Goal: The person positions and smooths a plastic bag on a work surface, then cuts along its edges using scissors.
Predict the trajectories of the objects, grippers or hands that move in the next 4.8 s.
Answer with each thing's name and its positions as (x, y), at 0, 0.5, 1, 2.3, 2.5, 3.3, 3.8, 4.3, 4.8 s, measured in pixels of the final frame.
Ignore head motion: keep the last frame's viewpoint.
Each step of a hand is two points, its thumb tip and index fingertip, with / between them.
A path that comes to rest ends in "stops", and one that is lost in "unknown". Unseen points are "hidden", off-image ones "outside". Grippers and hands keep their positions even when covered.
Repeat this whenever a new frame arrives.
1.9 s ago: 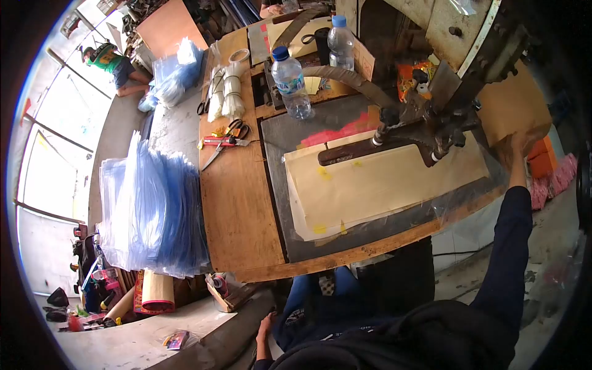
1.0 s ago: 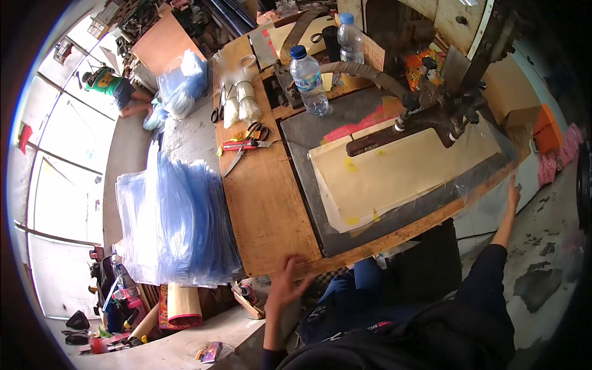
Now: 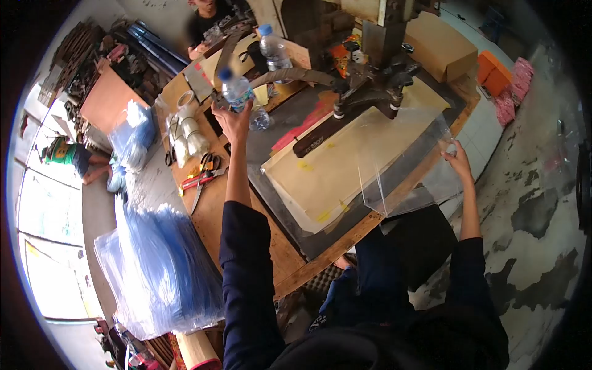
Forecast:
water bottle with dark blue cap and label: (242, 98) (194, 172) (185, 221) stops
clear plastic bag: (405, 161) (397, 169) (370, 184) (386, 162) stops
left hand: (249, 100)/(213, 102) (204, 163)/(178, 172) (202, 212)/(181, 222) (363, 241)/(357, 203) (364, 236)/(353, 202) (364, 239)/(333, 210) (364, 237)/(336, 210) stops
right hand: (441, 152)/(446, 140) (437, 147)/(442, 135) (418, 155)/(422, 142) (444, 110)/(445, 105) (447, 106)/(447, 102) (446, 113)/(445, 108) stops

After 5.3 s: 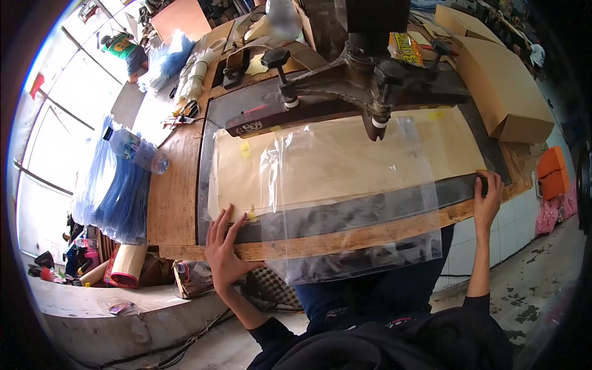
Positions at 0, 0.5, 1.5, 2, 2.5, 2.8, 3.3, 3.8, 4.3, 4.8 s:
right hand: (479, 179)/(481, 172) (480, 182)/(480, 175) (482, 181)/(482, 173) (482, 182)/(481, 174) (483, 184)/(481, 177) (484, 184)/(481, 178) (483, 184)/(482, 178) (484, 184)/(482, 177) (483, 182)/(482, 178) (504, 208)/(511, 205)

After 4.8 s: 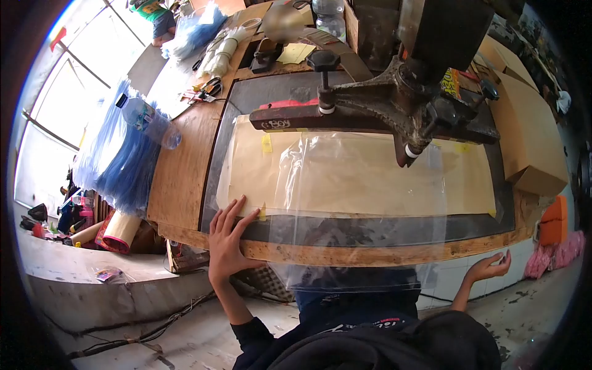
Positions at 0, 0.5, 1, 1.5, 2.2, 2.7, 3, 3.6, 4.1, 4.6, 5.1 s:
clear plastic bag: (358, 211) (358, 211) (355, 214) (309, 229) stops
clear plastic bag: hidden hidden (490, 274) (373, 266) (360, 266) (410, 222) (416, 227) (412, 251) (412, 278) (407, 262) (407, 259)
left hand: (264, 262)/(256, 211) (261, 263)/(258, 208) (267, 260)/(262, 210) (321, 274)/(319, 237) (335, 254)/(335, 242) (332, 259)/(319, 218) (343, 236)/(334, 207) (355, 245)/(373, 225) (376, 278)/(389, 252) (347, 273)/(376, 267) (360, 264)/(364, 259)
right hand: (502, 252)/(509, 250) (453, 284)/(454, 288) (522, 268)/(520, 265) (335, 328)/(322, 316) (406, 243)/(415, 233) (493, 221)/(489, 222) (495, 232)/(490, 233) (403, 306)/(417, 275) (468, 255)/(479, 247) (455, 258)/(463, 257) (457, 251)/(462, 241)

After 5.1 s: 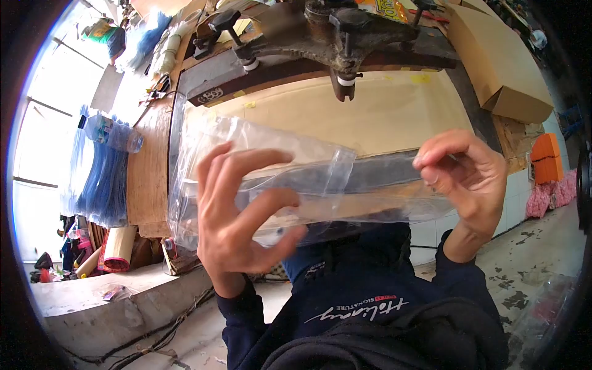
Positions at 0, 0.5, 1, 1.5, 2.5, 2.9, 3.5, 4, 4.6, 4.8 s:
clear plastic bag: (257, 182) (257, 182) (257, 182) (257, 182) (257, 182) (243, 189) (171, 188) stops
clear plastic bag: (352, 192) (359, 217) (358, 223) (361, 217) (358, 203) (348, 209) (356, 182) (351, 176) (338, 166) (338, 165)
left hand: (299, 209)/(294, 200) (347, 201)/(344, 182) (341, 210)/(359, 196) (344, 210)/(349, 197) (293, 159)/(295, 149) (294, 171)/(286, 155) (176, 159)/(169, 138) (323, 162)/(309, 126) (316, 140)/(291, 105) (316, 140)/(293, 104)
right hand: (422, 175)/(424, 159) (398, 203)/(401, 188) (397, 205)/(399, 179) (395, 201)/(399, 186) (434, 125)/(429, 121) (409, 176)/(414, 168) (407, 133)/(377, 120) (399, 129)/(369, 111) (377, 127)/(378, 95) (381, 129)/(391, 105)

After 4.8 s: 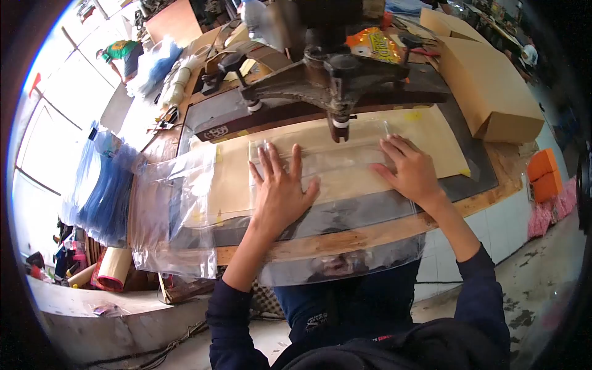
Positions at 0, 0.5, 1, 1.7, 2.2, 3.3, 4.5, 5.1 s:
clear plastic bag: (335, 203) (337, 204) (338, 205) (334, 202) (340, 196) stops
left hand: (314, 179)/(293, 145) (316, 179)/(295, 144) (317, 187)/(287, 152) (318, 201)/(289, 156) stops
right hand: (375, 168)/(385, 144) (379, 174)/(390, 144) (378, 174)/(391, 145) (383, 161)/(391, 126) (387, 156)/(396, 125) (395, 160)/(395, 128) stops

